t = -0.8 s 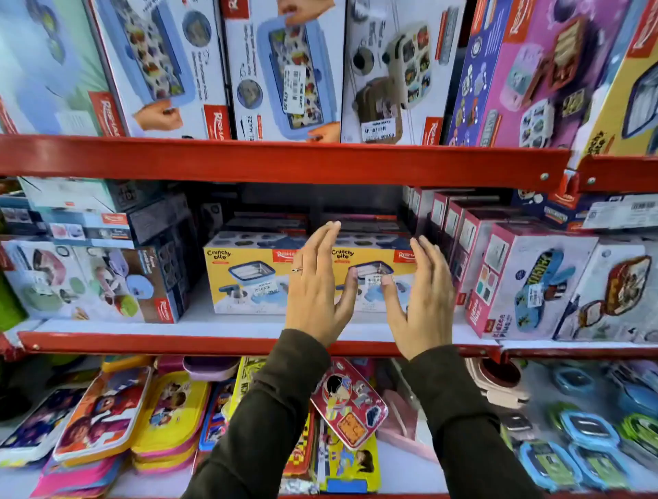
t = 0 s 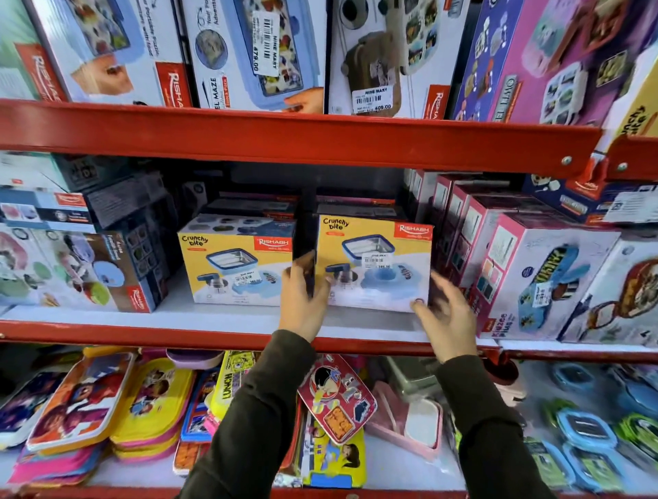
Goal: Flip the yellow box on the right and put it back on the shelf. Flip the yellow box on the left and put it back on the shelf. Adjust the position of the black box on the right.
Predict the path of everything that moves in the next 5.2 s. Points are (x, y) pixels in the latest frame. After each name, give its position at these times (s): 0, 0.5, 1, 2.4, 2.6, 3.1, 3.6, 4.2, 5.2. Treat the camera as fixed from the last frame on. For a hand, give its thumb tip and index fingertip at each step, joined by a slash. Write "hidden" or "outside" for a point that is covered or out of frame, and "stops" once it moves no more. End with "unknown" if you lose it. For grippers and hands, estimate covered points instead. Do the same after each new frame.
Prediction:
yellow and black Crunchy Bite box: (236, 261) (236, 261) (236, 261) (241, 261) (235, 262) (225, 265) (231, 260) (233, 262) (215, 285)
left hand: (328, 279)/(315, 261) (317, 274)/(316, 247) (327, 270)/(317, 257) (201, 291)/(186, 279) (182, 286)/(185, 280) (158, 281)/(163, 247) (174, 250)/(170, 233) (170, 252)/(172, 235) (126, 289)/(130, 267)
right hand: (410, 305)/(425, 275) (423, 295)/(443, 272) (420, 292)/(438, 264) (276, 295)/(296, 278) (265, 308)/(288, 275) (268, 276)/(284, 263) (275, 270)/(291, 250) (274, 285)/(293, 249) (277, 317)/(287, 281)

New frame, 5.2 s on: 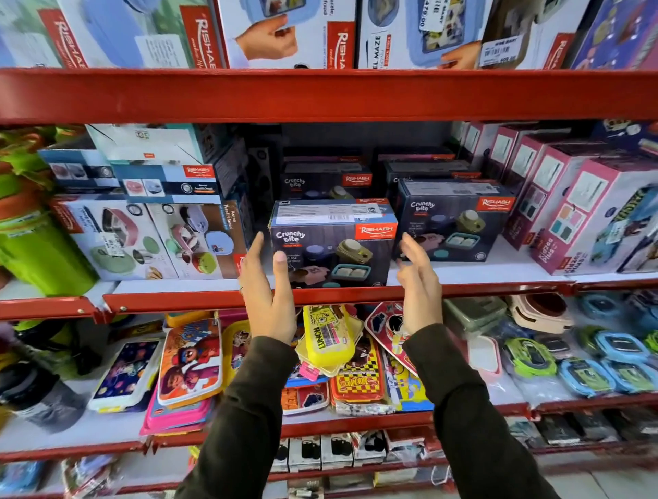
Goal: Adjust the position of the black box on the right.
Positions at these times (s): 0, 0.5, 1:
left hand: (275, 253)/(262, 233) (463, 240)/(437, 212) (428, 213)/(406, 205)
right hand: (406, 268)/(403, 236) (510, 242)/(526, 213) (527, 233)/(517, 208)

